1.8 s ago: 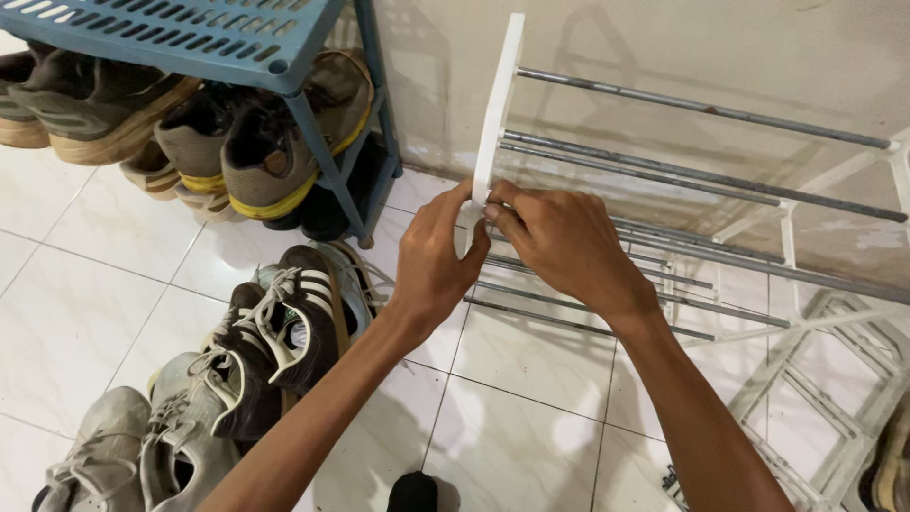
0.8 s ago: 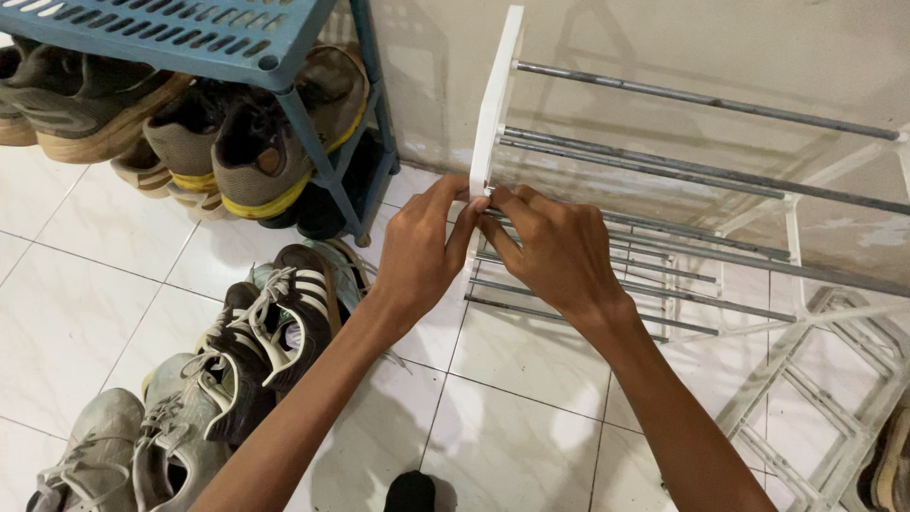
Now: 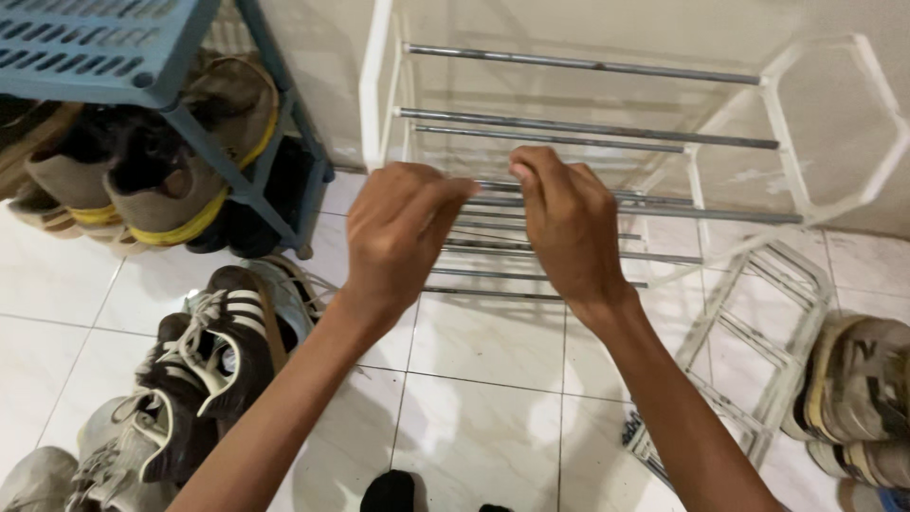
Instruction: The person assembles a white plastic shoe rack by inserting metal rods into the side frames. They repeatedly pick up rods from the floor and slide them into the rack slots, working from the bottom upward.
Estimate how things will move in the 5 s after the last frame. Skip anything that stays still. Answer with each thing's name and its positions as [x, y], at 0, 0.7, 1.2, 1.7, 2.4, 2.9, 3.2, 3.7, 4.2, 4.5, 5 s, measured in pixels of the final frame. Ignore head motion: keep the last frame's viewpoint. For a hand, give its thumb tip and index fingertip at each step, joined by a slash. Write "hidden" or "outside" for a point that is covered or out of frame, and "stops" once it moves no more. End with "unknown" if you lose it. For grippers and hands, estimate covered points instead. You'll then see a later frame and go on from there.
grey metal rod: [597, 206] [533, 196] [538, 198] [539, 204] [560, 234] [553, 250] [550, 256] [542, 287] [530, 324] [532, 336] [543, 347]
white plastic shoe rack: [562, 171] [562, 171] [555, 174] [563, 184] [553, 188] [522, 204] stops
left hand: [466, 197]/[467, 189] [603, 208]/[644, 190] [660, 231]/[675, 199] [714, 231]/[757, 215] [736, 226]/[724, 216] [687, 267]/[692, 252] [636, 274]/[639, 264] [565, 297]/[574, 285] [516, 329]/[524, 319] [521, 341]/[529, 332] [526, 351]/[536, 343]
right hand: [514, 168]/[516, 159] [765, 190]/[791, 173] [755, 236]/[804, 214] [751, 234]/[818, 215] [749, 234]/[828, 221] [726, 261]/[741, 245] [745, 280]/[752, 269] [639, 306]/[629, 285] [605, 337]/[599, 325] [599, 349]/[593, 335] [588, 358]/[582, 347]

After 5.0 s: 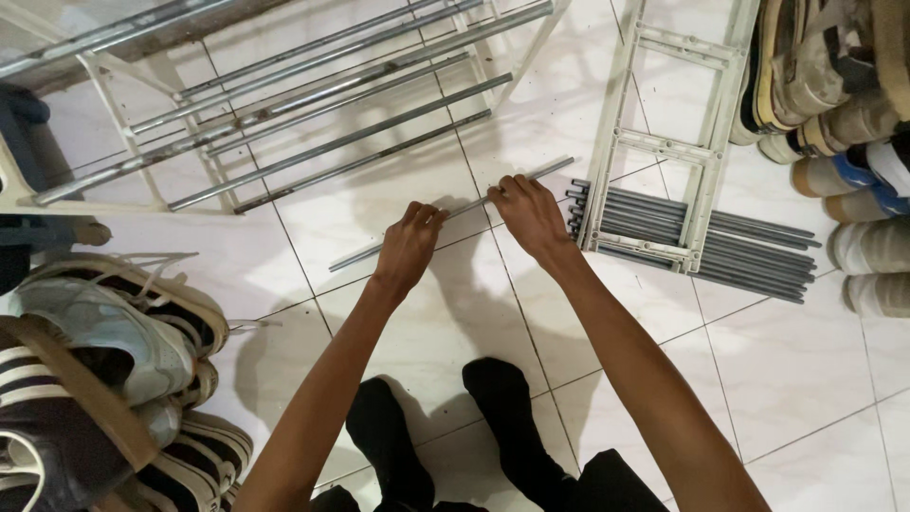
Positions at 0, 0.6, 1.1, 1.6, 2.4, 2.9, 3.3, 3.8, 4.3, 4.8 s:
grey metal rod: [452, 213] [470, 215] [472, 221] [473, 221] [465, 234] stops
white plastic shoe rack: [291, 71] [291, 71] [291, 71] [291, 71] [291, 71] [291, 71] [291, 71] [291, 71] [265, 39] [257, 34]
left hand: [435, 228]/[442, 213] [441, 231]/[454, 216] [443, 238]/[461, 221] [446, 238]/[462, 220] [416, 204]/[424, 187] [298, 181]/[289, 159] [26, 222]/outside [38, 255]/outside [20, 243]/outside [12, 246]/outside
right hand: [507, 203]/[497, 193] [506, 208]/[497, 199] [491, 221]/[494, 209] [483, 224]/[490, 207] [433, 196]/[443, 190] [294, 175]/[309, 171] [106, 199]/[87, 173] [66, 229]/[36, 206] [66, 238]/[51, 221] [45, 238]/[46, 219]

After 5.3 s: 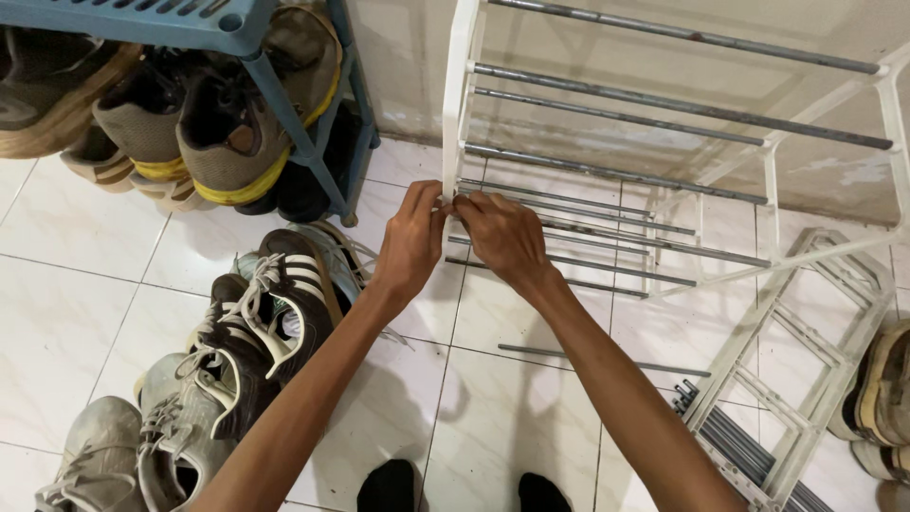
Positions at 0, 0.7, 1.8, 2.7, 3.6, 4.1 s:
rust-spotted metal rod: [682, 107] [682, 107] [682, 107] [656, 123] [640, 132] [630, 131]
left hand: [444, 210]/[444, 188] [449, 211]/[445, 191] [442, 219]/[434, 193] [531, 133]/[558, 83] [559, 124]/[567, 101] [616, 132]/[644, 113]
right hand: [458, 215]/[457, 208] [452, 215]/[456, 206] [451, 223]/[454, 218] [568, 118]/[578, 95] [585, 126]/[602, 100] [640, 127]/[660, 118]

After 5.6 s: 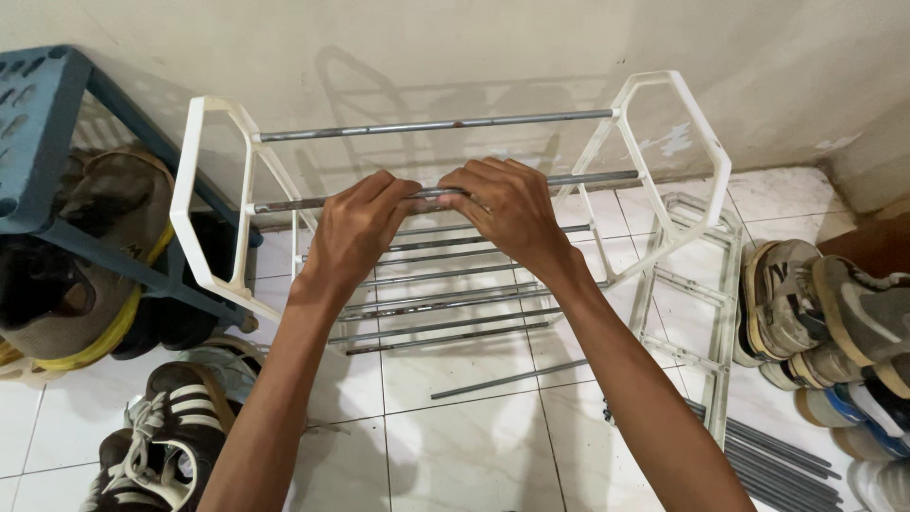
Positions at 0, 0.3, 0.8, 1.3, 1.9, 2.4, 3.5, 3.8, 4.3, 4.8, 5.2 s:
rust-spotted metal rod: [445, 192] [445, 194] [457, 194] [471, 208] [469, 195] [481, 212] [470, 207] [474, 210] [460, 199] [471, 207] [469, 207]
white plastic shoe rack: [449, 239] [447, 242] [442, 250] [453, 263] [448, 251] [458, 266] [445, 263] [449, 265] [437, 255] [446, 261] [444, 260]
left hand: [416, 198]/[415, 190] [417, 205]/[411, 193] [323, 230]/[300, 184] [272, 284]/[236, 229] [261, 288]/[236, 221] [252, 291]/[216, 226] [251, 293]/[221, 240] [250, 302]/[221, 244] [249, 304]/[229, 234] stops
right hand: [435, 201]/[447, 189] [435, 194]/[448, 196] [375, 218]/[395, 202] [259, 235]/[246, 222] [254, 225]/[256, 216] [246, 231]/[252, 218] [241, 239]/[253, 229] [245, 238]/[255, 231] [237, 235]/[247, 230] [257, 234]/[256, 222] [245, 241]/[251, 232]

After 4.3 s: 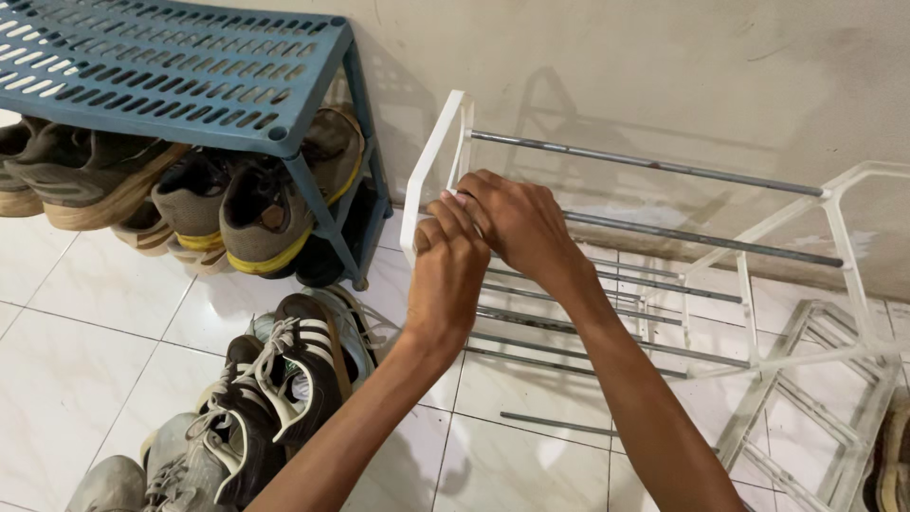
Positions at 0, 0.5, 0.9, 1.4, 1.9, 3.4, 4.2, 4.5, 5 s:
rust-spotted metal rod: [647, 229] [650, 239] [650, 239] [649, 249] [653, 252] [656, 249] [650, 241] stops
white plastic shoe rack: [617, 270] [619, 279] [620, 278] [619, 287] [622, 289] [625, 286] [621, 279] stops

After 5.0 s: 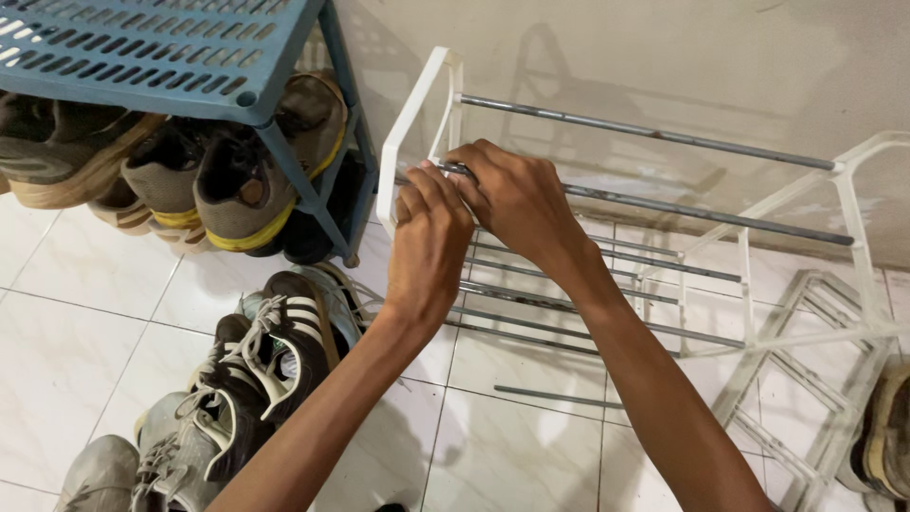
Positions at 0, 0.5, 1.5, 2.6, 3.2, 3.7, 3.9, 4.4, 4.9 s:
rust-spotted metal rod: [646, 203] [640, 201] [609, 189] [616, 190] [607, 189] [608, 190] [615, 189] [631, 201] [639, 208]
left hand: [424, 228]/[423, 165] [478, 220]/[498, 147] [809, 248]/[851, 229] [839, 241]/[870, 233] [817, 243]/[856, 228] [832, 238]/[860, 232] [829, 238]/[871, 231] [828, 244]/[850, 226] [805, 237]/[828, 208]
right hand: [452, 178]/[451, 159] [536, 171]/[543, 171] [824, 299]/[878, 254] [826, 308]/[884, 259] [819, 309]/[862, 284] [830, 309]/[870, 270] [836, 299]/[889, 253] [818, 279]/[876, 247] [789, 271]/[836, 224]

